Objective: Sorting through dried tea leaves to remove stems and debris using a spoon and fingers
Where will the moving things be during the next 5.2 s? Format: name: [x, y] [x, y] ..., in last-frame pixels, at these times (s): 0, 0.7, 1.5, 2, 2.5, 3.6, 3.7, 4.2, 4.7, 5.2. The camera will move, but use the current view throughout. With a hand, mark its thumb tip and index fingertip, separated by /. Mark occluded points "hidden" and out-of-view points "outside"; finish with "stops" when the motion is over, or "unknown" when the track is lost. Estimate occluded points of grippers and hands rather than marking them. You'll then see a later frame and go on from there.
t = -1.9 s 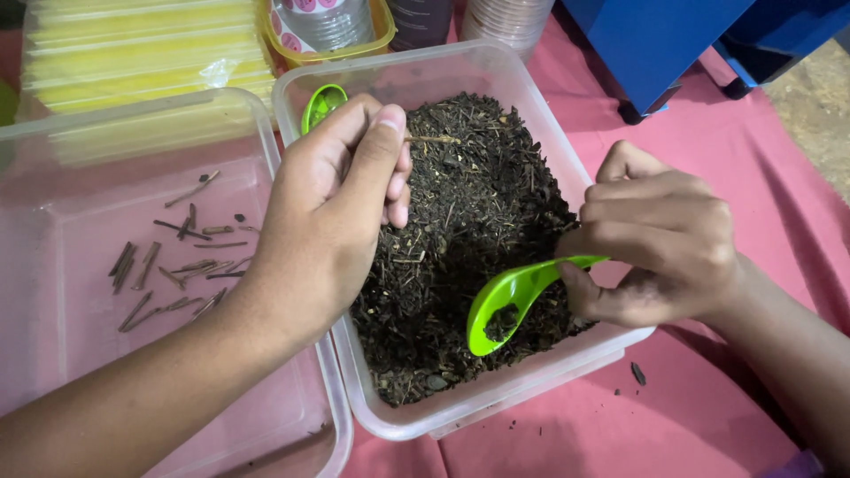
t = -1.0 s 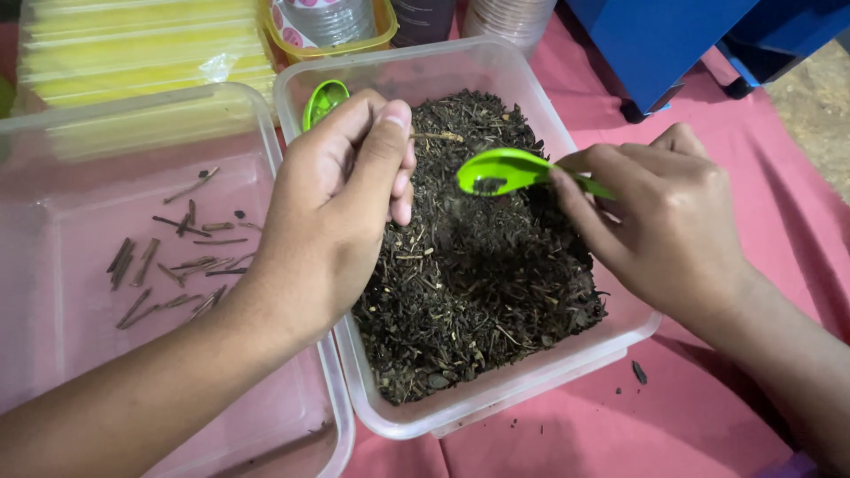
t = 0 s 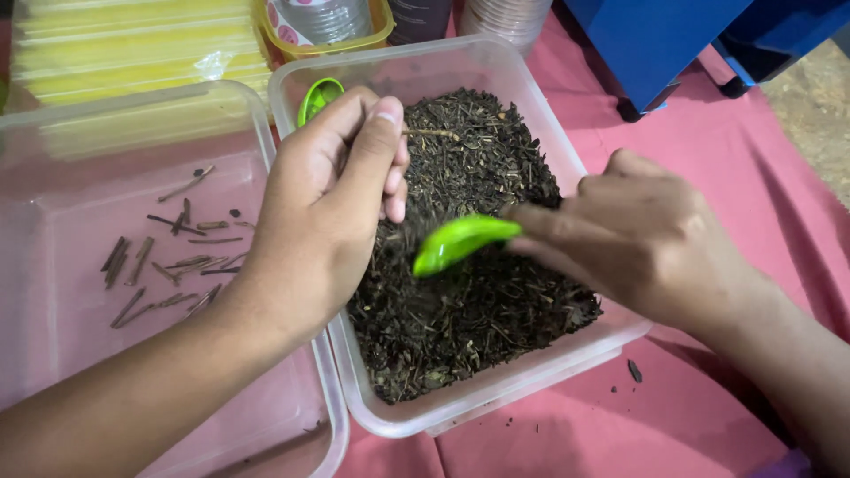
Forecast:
green plastic spoon: [475, 232] [548, 273] [514, 186] [523, 301] [492, 223] [534, 256] [532, 235] [570, 186] [593, 249] [561, 181]
right hand: [522, 241]/[511, 222] [569, 237]/[576, 253] [546, 182]/[569, 192] [552, 281]/[577, 270] [525, 231]/[564, 235] [527, 189]/[616, 233] [527, 179]/[617, 221] [589, 162]/[619, 169] [594, 226]/[601, 222] [583, 172]/[603, 148]

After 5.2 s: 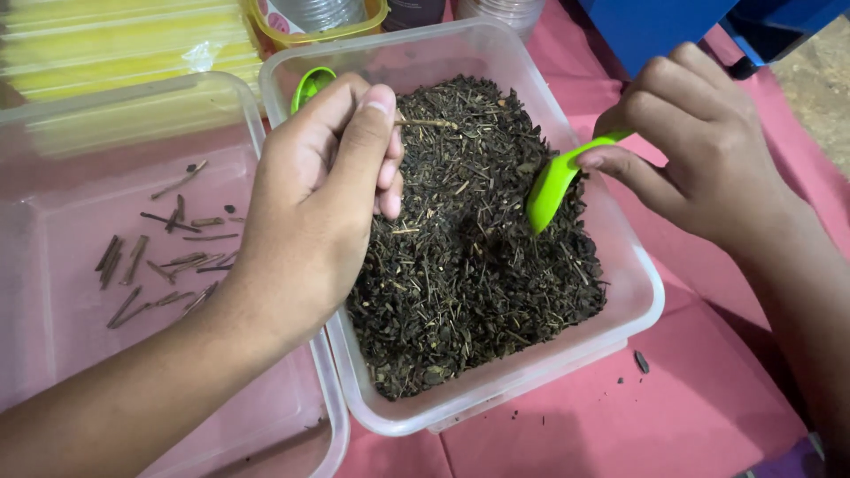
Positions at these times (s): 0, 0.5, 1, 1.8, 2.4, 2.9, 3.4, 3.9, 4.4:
green plastic spoon: [562, 170] [584, 179] [603, 233] [614, 195] [580, 199] [600, 218] [550, 153] [566, 189] [577, 129]
right hand: [585, 161]/[605, 135] [614, 164]/[599, 138] [578, 171]/[631, 194] [632, 108]/[662, 172] [574, 159]/[610, 166] [651, 135]/[670, 193] [598, 156]/[590, 132] [596, 158]/[599, 165] [620, 104]/[615, 111]

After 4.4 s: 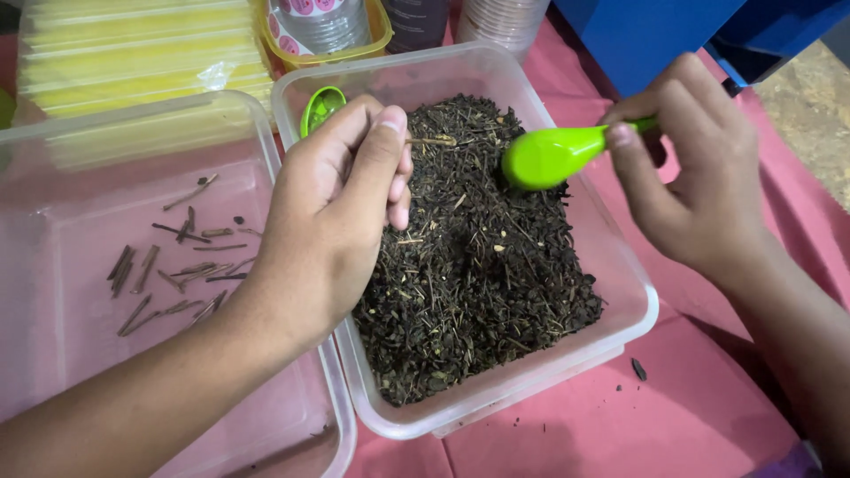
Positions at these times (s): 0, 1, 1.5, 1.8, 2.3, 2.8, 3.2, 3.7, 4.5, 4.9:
green plastic spoon: [574, 146] [584, 183] [534, 202] [561, 171] [529, 163] [477, 280] [459, 316] [473, 220] [502, 212] [473, 323]
thin brown tea stem: [430, 141] [434, 142] [433, 143] [433, 142] [424, 132] [406, 119] [390, 111] [394, 112] stops
left hand: [396, 117]/[402, 174] [399, 120]/[406, 176] [400, 118]/[405, 175] [400, 117]/[402, 174] [389, 115]/[396, 167] [366, 105]/[381, 160] [345, 100]/[363, 157] [351, 100]/[365, 156] [354, 101]/[372, 160] [354, 101]/[372, 159]
right hand: [613, 123]/[609, 129] [577, 155]/[588, 153] [550, 200]/[563, 179] [579, 158]/[597, 151] [570, 173]/[554, 142] [549, 280]/[534, 277] [533, 315]/[482, 294] [536, 252]/[505, 236] [541, 283]/[504, 261] [533, 363]/[511, 353]

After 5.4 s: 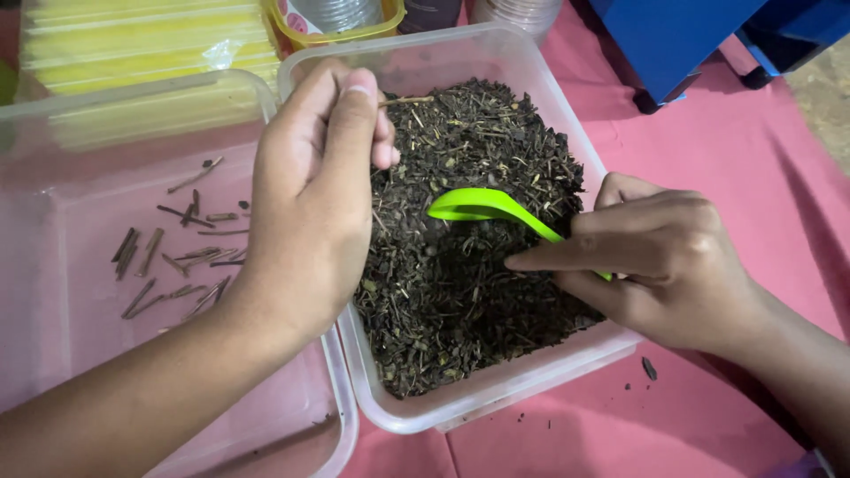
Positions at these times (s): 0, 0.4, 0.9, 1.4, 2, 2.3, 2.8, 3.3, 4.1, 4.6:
green plastic spoon: [502, 204] [491, 232] [450, 292] [478, 196] [441, 259] [439, 278] [450, 232] [449, 262] [455, 285] [487, 198]
thin brown tea stem: [406, 100] [405, 100] [404, 101] [403, 101] [383, 86] stops
left hand: [362, 81]/[378, 139] [363, 79]/[377, 133] [360, 81]/[378, 135] [361, 80]/[377, 127] [338, 73]/[363, 109] [339, 73]/[362, 115] [341, 74]/[363, 114] [339, 73]/[364, 112] [339, 74]/[360, 110] [341, 73]/[359, 119]
right hand: [542, 259]/[513, 251] [541, 276]/[515, 264] [556, 309]/[476, 296] [554, 234]/[513, 208] [555, 282]/[480, 271] [556, 271]/[482, 286] [577, 240]/[486, 237] [548, 247]/[489, 250] [575, 256]/[500, 280] [584, 205]/[519, 213]

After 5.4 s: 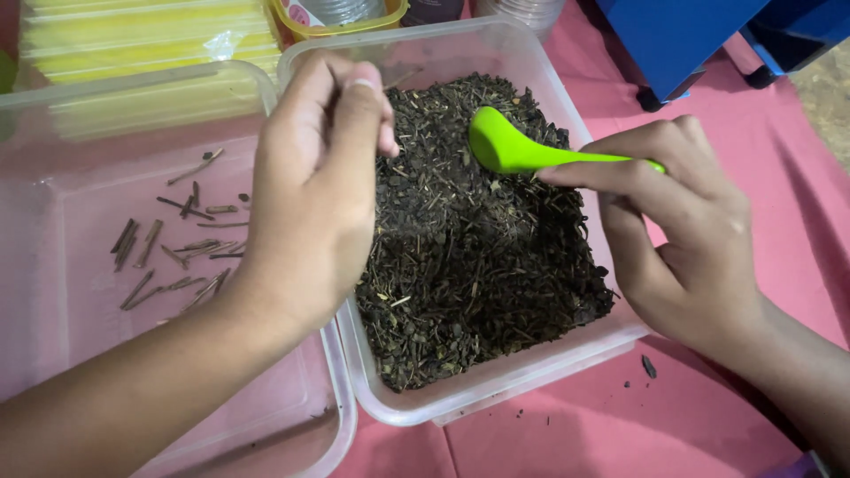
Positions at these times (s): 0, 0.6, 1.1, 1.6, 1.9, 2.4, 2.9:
green plastic spoon: [534, 155] [493, 225] [526, 215] [517, 237] [518, 238] [507, 253] [525, 243]
thin brown tea stem: [401, 78] [488, 131] [492, 147] [519, 200] [528, 211] [537, 238] [539, 231]
left hand: [364, 77]/[379, 122] [460, 133]/[449, 148] [466, 148]/[456, 164] [498, 195]/[482, 206] [507, 207]/[493, 217] [522, 230]/[500, 236] [520, 238]/[508, 238]
right hand: [620, 180]/[553, 174] [599, 220]/[537, 245] [626, 207]/[563, 232] [620, 211]/[598, 245] [613, 231]/[576, 221] [542, 245]/[541, 232] [549, 226]/[558, 226]

